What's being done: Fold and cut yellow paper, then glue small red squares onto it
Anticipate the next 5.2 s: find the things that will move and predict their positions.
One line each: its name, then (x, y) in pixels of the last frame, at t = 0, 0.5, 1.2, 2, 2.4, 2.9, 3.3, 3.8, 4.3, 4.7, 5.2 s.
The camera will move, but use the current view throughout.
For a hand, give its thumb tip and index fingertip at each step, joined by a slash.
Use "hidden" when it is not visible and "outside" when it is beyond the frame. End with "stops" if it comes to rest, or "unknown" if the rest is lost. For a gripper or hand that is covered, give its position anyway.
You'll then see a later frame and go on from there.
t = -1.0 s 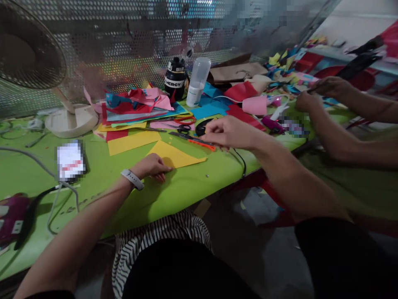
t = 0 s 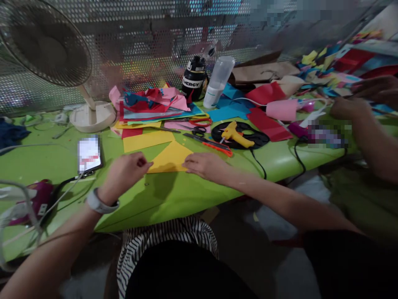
yellow paper triangle: (172, 159) (182, 151) stops
left hand: (152, 165)/(145, 169) (171, 136)/(171, 137) (174, 172)/(173, 173) (170, 168)/(170, 169) (170, 163)/(171, 164) (191, 188)/(188, 163) stops
right hand: (187, 170)/(184, 168) (191, 166)/(189, 166) (201, 169)/(192, 169) (196, 167)/(196, 168) (193, 163)/(196, 164) (194, 163)/(198, 165) (206, 160)/(213, 164) (209, 151)/(210, 147) (187, 184)/(187, 160) (192, 183)/(193, 161) (211, 174)/(214, 153)

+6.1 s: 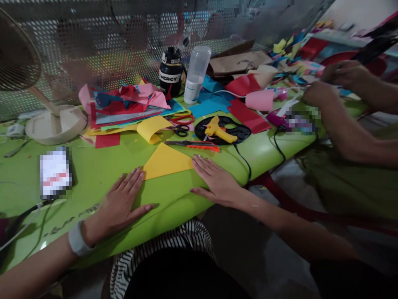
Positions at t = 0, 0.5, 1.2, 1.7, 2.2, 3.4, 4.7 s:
yellow paper triangle: (165, 162) (165, 157) (170, 155) (170, 158) (167, 160) (164, 165) (158, 170)
left hand: (150, 207)/(145, 173) (180, 169)/(175, 168) (180, 168)/(173, 168) (180, 172)/(174, 173) (170, 176)/(159, 182) (159, 176)/(142, 176) (142, 172)/(138, 179)
right hand: (191, 191)/(191, 162) (190, 190)/(191, 162) (180, 172)/(191, 170) (178, 175)/(192, 170) (178, 176)/(191, 170) (182, 178)/(187, 173) (164, 145)/(170, 145)

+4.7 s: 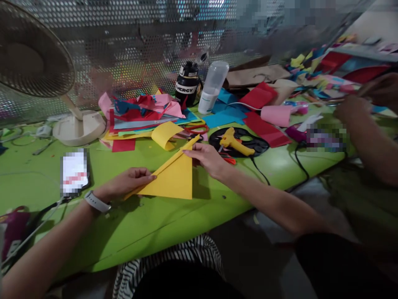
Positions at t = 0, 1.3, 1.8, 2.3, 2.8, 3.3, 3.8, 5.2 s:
yellow paper triangle: (173, 177) (153, 168) (153, 180) (156, 181) (156, 184) (156, 186) (156, 187) (152, 185)
left hand: (158, 178)/(153, 184) (111, 149)/(128, 152) (151, 164)/(151, 164) (152, 167)/(155, 165) (153, 167)/(155, 166) (153, 169)/(154, 166) (153, 169)/(155, 167) (144, 166)/(143, 157)
right hand: (181, 153)/(186, 153) (166, 161)/(173, 165) (162, 171)/(167, 170) (164, 171)/(168, 171) (162, 180)/(168, 175) (164, 174)/(167, 178) (163, 170)/(168, 177) (165, 174)/(169, 179)

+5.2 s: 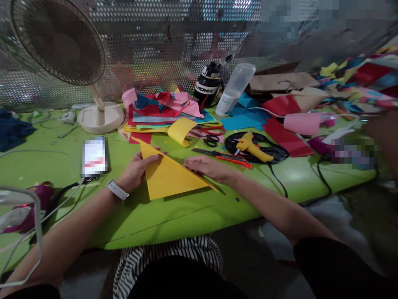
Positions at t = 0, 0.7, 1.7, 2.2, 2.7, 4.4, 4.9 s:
yellow paper triangle: (167, 176) (170, 179) (167, 168) (194, 192) (170, 157) (175, 160) (184, 167)
left hand: (162, 156)/(160, 149) (165, 159)/(162, 154) (152, 148)/(151, 149) (171, 165)/(173, 158) (166, 153)/(161, 152) (170, 164)/(166, 147) (175, 163)/(170, 159)
right hand: (183, 166)/(184, 173) (181, 170)/(184, 173) (187, 163)/(191, 166) (207, 168)/(205, 162) unknown

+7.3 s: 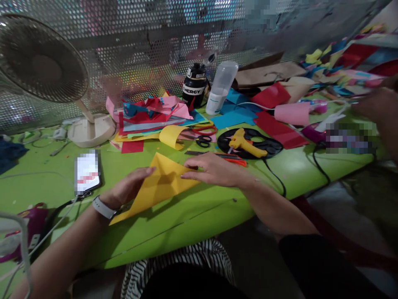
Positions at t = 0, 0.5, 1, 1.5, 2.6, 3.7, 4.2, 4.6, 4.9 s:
yellow paper triangle: (159, 183) (155, 162) (165, 168) (171, 168) (170, 163) (171, 158) (167, 153) (168, 153) (167, 157)
left hand: (154, 171)/(164, 173) (158, 166)/(160, 163) (162, 170)/(164, 167) (159, 173)/(160, 170) (164, 178)/(160, 163) (159, 171)/(161, 168) (161, 170)/(160, 167) (164, 171)/(163, 168) (172, 178)/(172, 176)
right hand: (181, 177)/(190, 176) (188, 153)/(190, 155) (170, 171)/(178, 170) (180, 166)/(179, 163) (181, 170)/(181, 167) (181, 164)/(185, 167) (168, 170)/(172, 171) (172, 171)/(175, 168) (172, 174)/(176, 170)

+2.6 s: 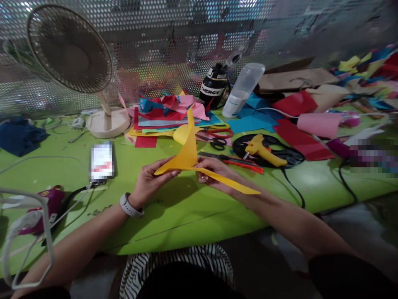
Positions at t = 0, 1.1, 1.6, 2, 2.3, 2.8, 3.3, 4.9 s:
yellow paper triangle: (185, 159) (187, 155) (183, 150) (184, 150) (182, 153) (178, 159) (186, 152) (168, 164)
left hand: (178, 173)/(176, 159) (175, 167)/(176, 164) (177, 165)/(175, 163) (179, 167)/(177, 164) (187, 175)/(185, 173) (189, 178)/(188, 175) (184, 177)/(183, 179) (179, 169)/(178, 170)
right hand: (196, 168)/(196, 165) (196, 163)/(200, 166) (184, 167)/(185, 168) (187, 168)/(189, 166) (187, 171)/(191, 168) (183, 174)/(188, 172) (191, 164)/(196, 162) (182, 178)/(186, 178)

